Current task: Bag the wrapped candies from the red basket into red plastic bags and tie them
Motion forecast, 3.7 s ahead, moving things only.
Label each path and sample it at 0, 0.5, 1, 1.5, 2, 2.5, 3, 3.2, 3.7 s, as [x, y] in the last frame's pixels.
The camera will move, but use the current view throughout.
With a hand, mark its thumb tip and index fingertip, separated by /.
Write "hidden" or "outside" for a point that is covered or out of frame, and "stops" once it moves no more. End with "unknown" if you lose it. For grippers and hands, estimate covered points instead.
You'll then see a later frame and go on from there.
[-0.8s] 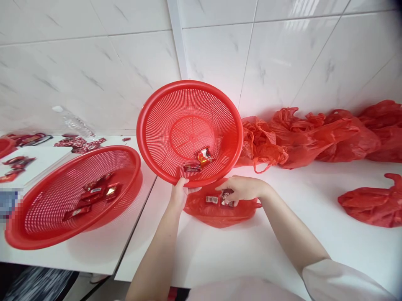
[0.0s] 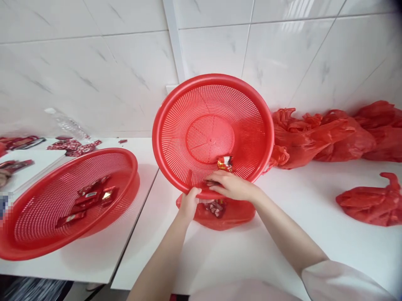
red plastic basket: [213, 136] [191, 132] [191, 132] [214, 132] [189, 134] [190, 134] [185, 133] [178, 132] [200, 106]
red and yellow snack packet: [224, 163] [209, 157] [209, 158] [221, 165] [223, 169] [229, 163] [220, 177] [216, 209] [216, 209]
dark red wrapped candies: [212, 183] [217, 192] [220, 200] hidden hidden hidden hidden hidden hidden
left hand: [202, 188]/[204, 179] [192, 183]/[192, 175] [192, 183]/[191, 174] [203, 188]/[204, 181] [191, 182]/[192, 179] [192, 182]/[192, 178] [188, 181]/[187, 174] [185, 180]/[182, 171] [152, 176]/[157, 170]
right hand: [210, 187]/[202, 182] [220, 196]/[231, 198] [230, 192]/[221, 199] [213, 176]/[215, 157] [221, 172]/[215, 170] [222, 175]/[219, 165] [220, 195]/[210, 181] [225, 191]/[219, 184] [249, 144]/[243, 146]

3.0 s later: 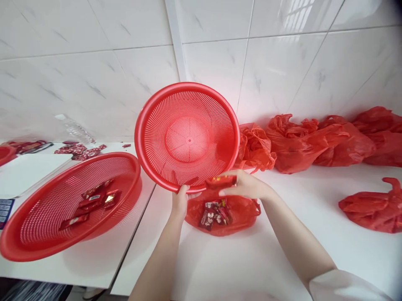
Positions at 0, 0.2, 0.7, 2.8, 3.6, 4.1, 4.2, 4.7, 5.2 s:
red plastic basket: [187, 138] [181, 137] [202, 113] [72, 210] stops
red plastic basket: [73, 206] [73, 206] [73, 206] hidden [187, 153] stops
red plastic bag: [221, 212] [221, 212] [221, 212] [221, 212] [225, 208] [223, 210] [224, 211] [229, 204] [229, 198]
red and yellow snack packet: [221, 181] [217, 213] [217, 213] [217, 213] hidden hidden hidden hidden hidden
left hand: [190, 185]/[189, 178] [187, 184]/[184, 175] [155, 179]/[160, 173] unknown
right hand: [221, 198]/[211, 185] [226, 194]/[220, 188] [249, 149]/[243, 150] [139, 249]/[137, 249] [271, 167]/[266, 160] [232, 200]/[220, 185] [229, 188]/[218, 184] [244, 165]/[240, 166] [229, 165]/[232, 177]

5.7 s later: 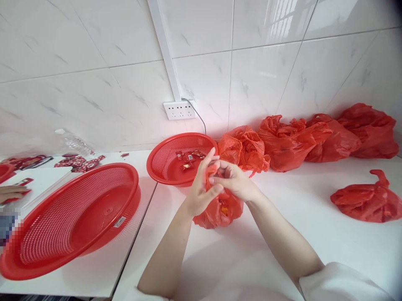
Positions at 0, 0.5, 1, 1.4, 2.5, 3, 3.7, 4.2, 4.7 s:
red plastic bag: [219, 205] [227, 190] [218, 187] [214, 187] [204, 195] [204, 195] [213, 199] [221, 201] [222, 203]
left hand: [221, 184]/[214, 152] [203, 162]/[209, 171] [207, 163]/[212, 169] [201, 161]/[206, 167] [204, 166]/[215, 176] [214, 191]/[218, 177] [210, 174]/[215, 175] [219, 185]/[217, 183] [221, 186]/[221, 185]
right hand: [210, 180]/[215, 177] [253, 157]/[248, 150] [235, 172]/[241, 159] [218, 171]/[217, 172] [241, 163]/[229, 160] [227, 184]/[214, 167] [219, 178]/[210, 175] [228, 170]/[229, 172] [228, 187]/[229, 181]

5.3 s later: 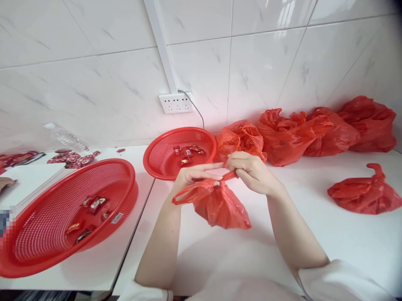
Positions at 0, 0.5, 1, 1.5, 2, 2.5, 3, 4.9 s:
red plastic bag: [220, 203] [232, 192] [228, 194] [298, 199] outside stops
red plastic bag: hidden hidden hidden hidden hidden [258, 153] [232, 171] [212, 197]
left hand: [216, 187]/[220, 180] [195, 183]/[199, 182] [202, 190]/[203, 185] [198, 199]/[202, 187] [203, 199]/[205, 190] [213, 186]/[215, 180] [230, 188]/[227, 175] unknown
right hand: [236, 168]/[236, 179] [264, 164]/[272, 170] [223, 195]/[222, 179] unknown

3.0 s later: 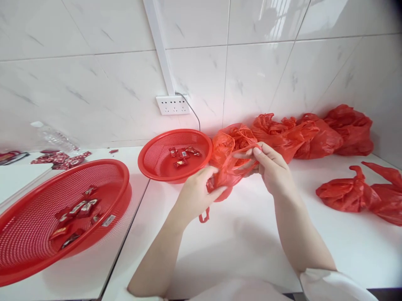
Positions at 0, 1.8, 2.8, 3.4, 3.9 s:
red plastic basket: [175, 155] [175, 155] [175, 155] [169, 150] [192, 141]
red plastic bag: [227, 171] [208, 201] [211, 207] [211, 209] [224, 200]
red and gold wrapped candies: hidden [195, 153] [195, 153] [188, 141] hidden
right hand: [253, 148]/[249, 156] [231, 208]/[233, 203] [228, 209]/[216, 193] [213, 202]/[203, 194] [204, 186]/[205, 162]

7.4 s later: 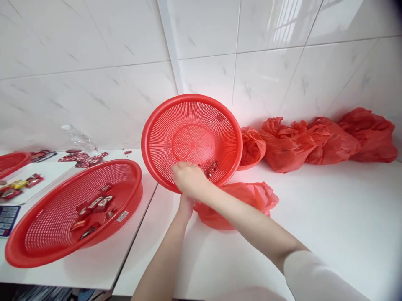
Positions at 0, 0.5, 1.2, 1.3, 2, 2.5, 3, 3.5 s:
red plastic basket: hidden [201, 147] [196, 146] [195, 145] [212, 146] [191, 142] [189, 142] [198, 140]
small red wrapped candy: hidden [189, 173] [215, 199] [219, 203] stops
red and gold wrapped candies: hidden [219, 171] [216, 170] [215, 170] [230, 167] [232, 180] [232, 189] [235, 202]
right hand: [169, 183]/[166, 181] [191, 178]/[184, 167] unknown

